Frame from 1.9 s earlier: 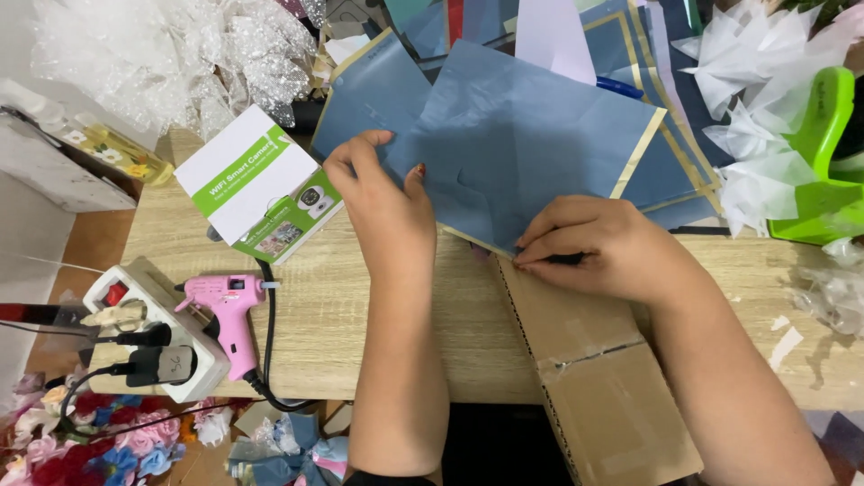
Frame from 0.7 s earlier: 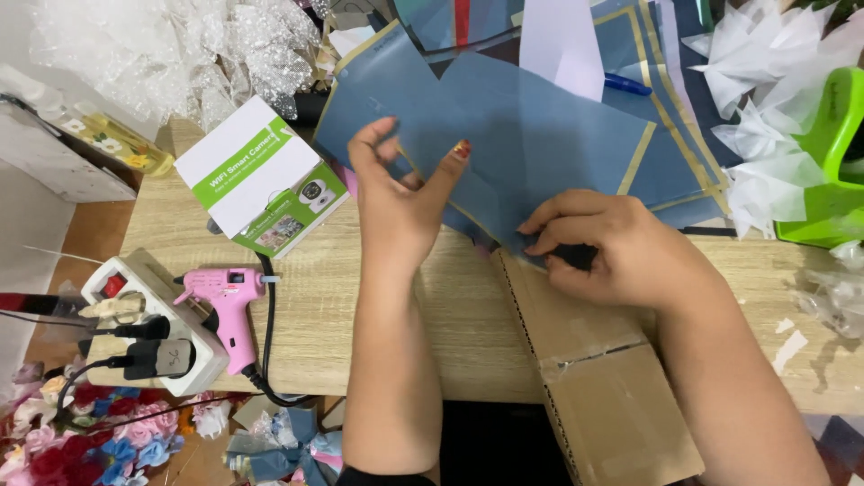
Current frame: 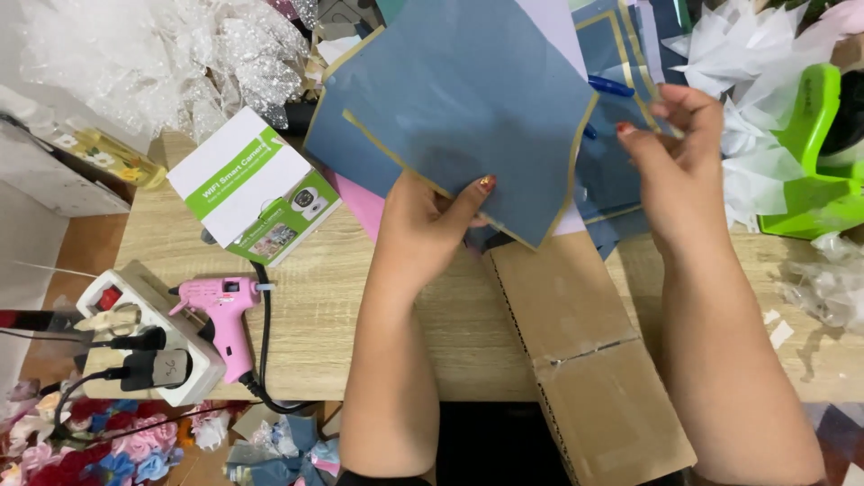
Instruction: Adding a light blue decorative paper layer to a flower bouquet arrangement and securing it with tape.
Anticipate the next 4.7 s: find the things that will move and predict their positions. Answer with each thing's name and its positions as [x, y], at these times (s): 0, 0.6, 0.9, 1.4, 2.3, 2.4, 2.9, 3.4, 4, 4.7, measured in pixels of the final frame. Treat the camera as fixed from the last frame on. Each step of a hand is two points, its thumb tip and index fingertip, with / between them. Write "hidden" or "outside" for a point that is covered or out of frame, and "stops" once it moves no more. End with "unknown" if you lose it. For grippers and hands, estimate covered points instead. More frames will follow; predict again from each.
blue paper sheet with gold border: [473, 115] [495, 101] [528, 98] [557, 78] [574, 286] [577, 287] [577, 280] [577, 278] [575, 275] [570, 280]
left hand: [488, 184]/[427, 230] [518, 207]/[514, 194] [522, 223]/[511, 209] [508, 197]/[496, 196] [539, 244]/[527, 203] [529, 234]/[513, 206] [525, 208]/[512, 183] [528, 202]/[537, 193] [526, 199]/[530, 189] [499, 188]/[512, 193]
right hand: [629, 131]/[665, 92] [604, 142]/[684, 79] [618, 132]/[648, 89] [605, 127]/[645, 85] [551, 212]/[529, 194] [552, 220]/[532, 193] [555, 189]/[550, 186] [556, 191]/[560, 191] [554, 181]/[559, 187] [548, 174]/[546, 193]

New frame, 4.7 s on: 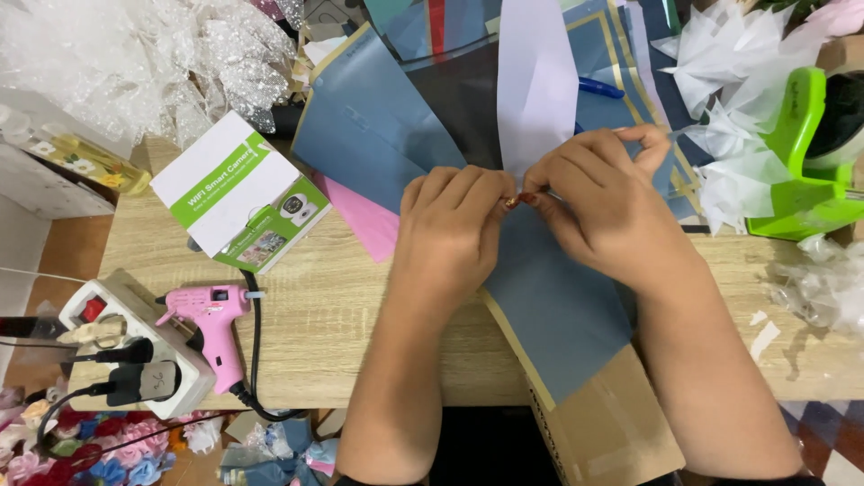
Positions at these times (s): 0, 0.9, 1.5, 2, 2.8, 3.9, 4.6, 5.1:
blue paper sheet with gold border: [564, 286] [557, 224] [566, 149] [784, 42] [650, 51] [548, 106] [550, 136] [556, 129]
flower bouquet with cardboard base: [520, 236] [520, 236] [520, 236] [535, 242] [486, 171] [392, 131] stops
left hand: [493, 194]/[506, 199] [455, 167]/[462, 165] [409, 146]/[452, 163] [503, 194]/[464, 210] [507, 180]/[382, 129] [586, 142]/[572, 103] [560, 134]/[535, 102] [569, 140]/[510, 101]
right hand: [542, 179]/[540, 199] [681, 110]/[751, 47] [593, 157]/[595, 115] [588, 165]/[583, 140] [458, 141]/[449, 135] [578, 132]/[580, 105] [595, 97]/[589, 76] [568, 71]/[557, 50]

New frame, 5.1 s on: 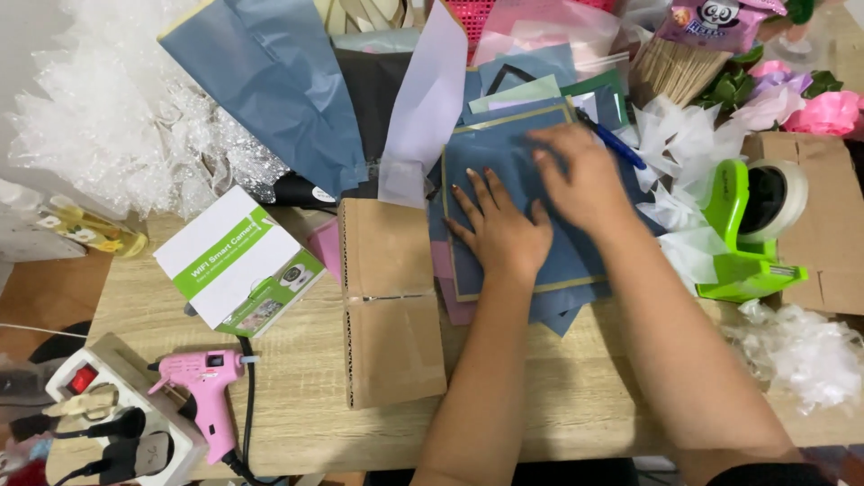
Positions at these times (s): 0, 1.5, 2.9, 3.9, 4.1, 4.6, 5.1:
blue-handled cutting pliers: [605, 135] [605, 135] [605, 135] [605, 135] [605, 135] [651, 164] [634, 123]
left hand: [541, 207]/[488, 172] [503, 188]/[486, 156] [527, 221]/[492, 178] [499, 179]/[494, 150] [501, 182]/[493, 151] [521, 200]/[490, 155] [553, 208]/[489, 162]
right hand: [538, 153]/[528, 135] [528, 197]/[515, 166] [523, 197]/[506, 171] [520, 214]/[529, 162] [521, 220]/[553, 167] [598, 173]/[612, 147] [608, 145]/[610, 133]

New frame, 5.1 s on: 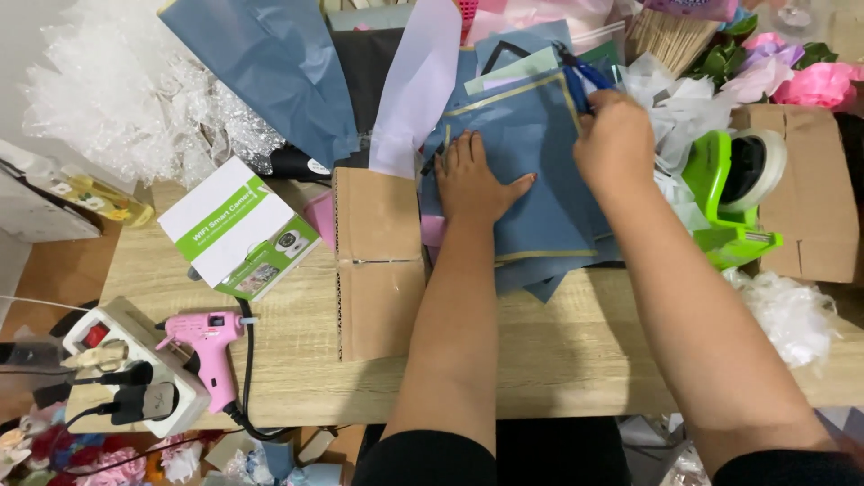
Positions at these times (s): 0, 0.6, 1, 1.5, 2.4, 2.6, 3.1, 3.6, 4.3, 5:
flower bouquet with cardboard base: [373, 173] [373, 173] [373, 173] [373, 166] [410, 164] [414, 161] [413, 165] [432, 166] [453, 174] [461, 200]
blue-handled cutting pliers: [582, 78] [512, 152] [438, 192] stops
left hand: [535, 179]/[475, 134] [516, 185]/[475, 152] [620, 293]/[571, 231] [411, 151]/[369, 139] [400, 127]/[362, 140] [440, 141]/[363, 143] [436, 155]/[360, 142] [425, 156]/[381, 142] [438, 128]/[391, 144] [440, 166]/[408, 173]
right hand: [588, 116]/[591, 104] [515, 175]/[519, 164] [434, 194]/[456, 197] [390, 213]/[411, 221] [455, 150]/[464, 132] [464, 133]/[463, 144] [466, 117]/[473, 138] [463, 145]/[473, 110] [464, 145]/[475, 138] [467, 149]/[475, 148]

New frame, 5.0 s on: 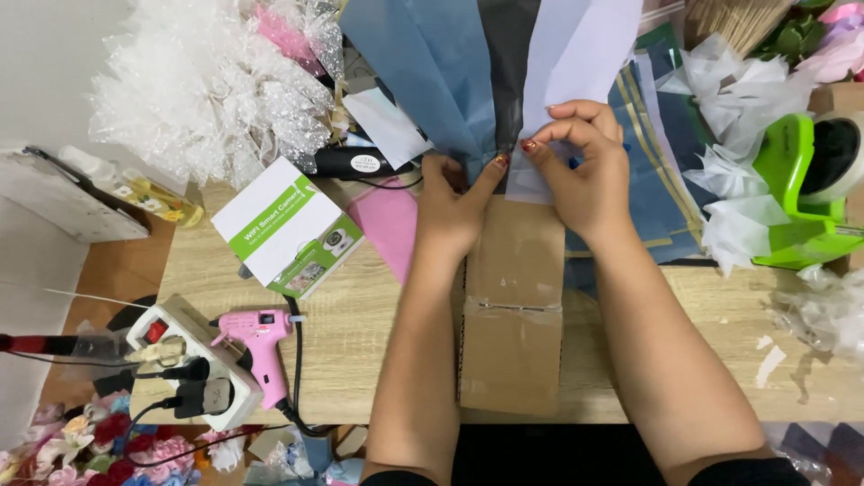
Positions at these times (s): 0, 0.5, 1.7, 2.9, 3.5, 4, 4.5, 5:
flower bouquet with cardboard base: [516, 196] [511, 196] [494, 155] [510, 172] [514, 177] [507, 177] [511, 179] [517, 178]
left hand: [498, 160]/[461, 168] [489, 164]/[455, 174] [455, 144]/[468, 160] [507, 178]/[471, 154] [519, 183]/[484, 161] [498, 164]/[472, 155] [506, 177]/[472, 160] [500, 177]/[480, 160]
right hand: [527, 142]/[536, 140] [593, 106]/[587, 111] [520, 181]/[581, 108] [528, 164]/[520, 149] [542, 151]/[541, 159] [528, 175]/[529, 146] [537, 154]/[528, 165] [624, 121]/[597, 126]

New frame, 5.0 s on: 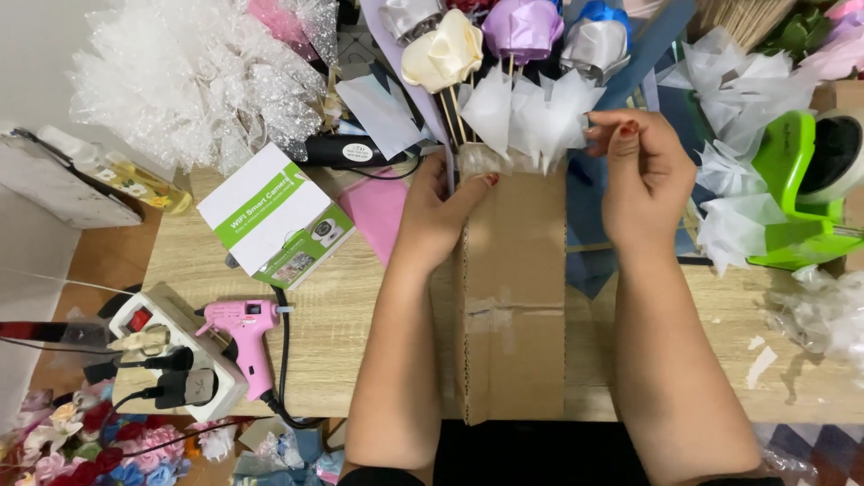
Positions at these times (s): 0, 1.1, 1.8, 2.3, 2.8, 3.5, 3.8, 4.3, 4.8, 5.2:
flower bouquet with cardboard base: [513, 175] [489, 168] [492, 164] [492, 154] [506, 153] [496, 153] [516, 151] [508, 162] [485, 175] [471, 190]
left hand: [495, 174]/[475, 155] [477, 168]/[464, 153] [475, 163]/[461, 147] [487, 167]/[435, 141] [500, 177]/[436, 143] [504, 173]/[413, 120] [489, 161]/[471, 128] [453, 153]/[434, 127] [423, 148]/[426, 167] [431, 144]/[439, 159]
right hand: [624, 119]/[596, 124] [556, 159]/[576, 135] [554, 162]/[564, 138] [538, 153]/[547, 130] [540, 127]/[560, 118] [528, 145]/[530, 130] [565, 128]/[564, 135] [543, 147]/[537, 158] [520, 164]/[526, 168] [584, 128]/[543, 139]

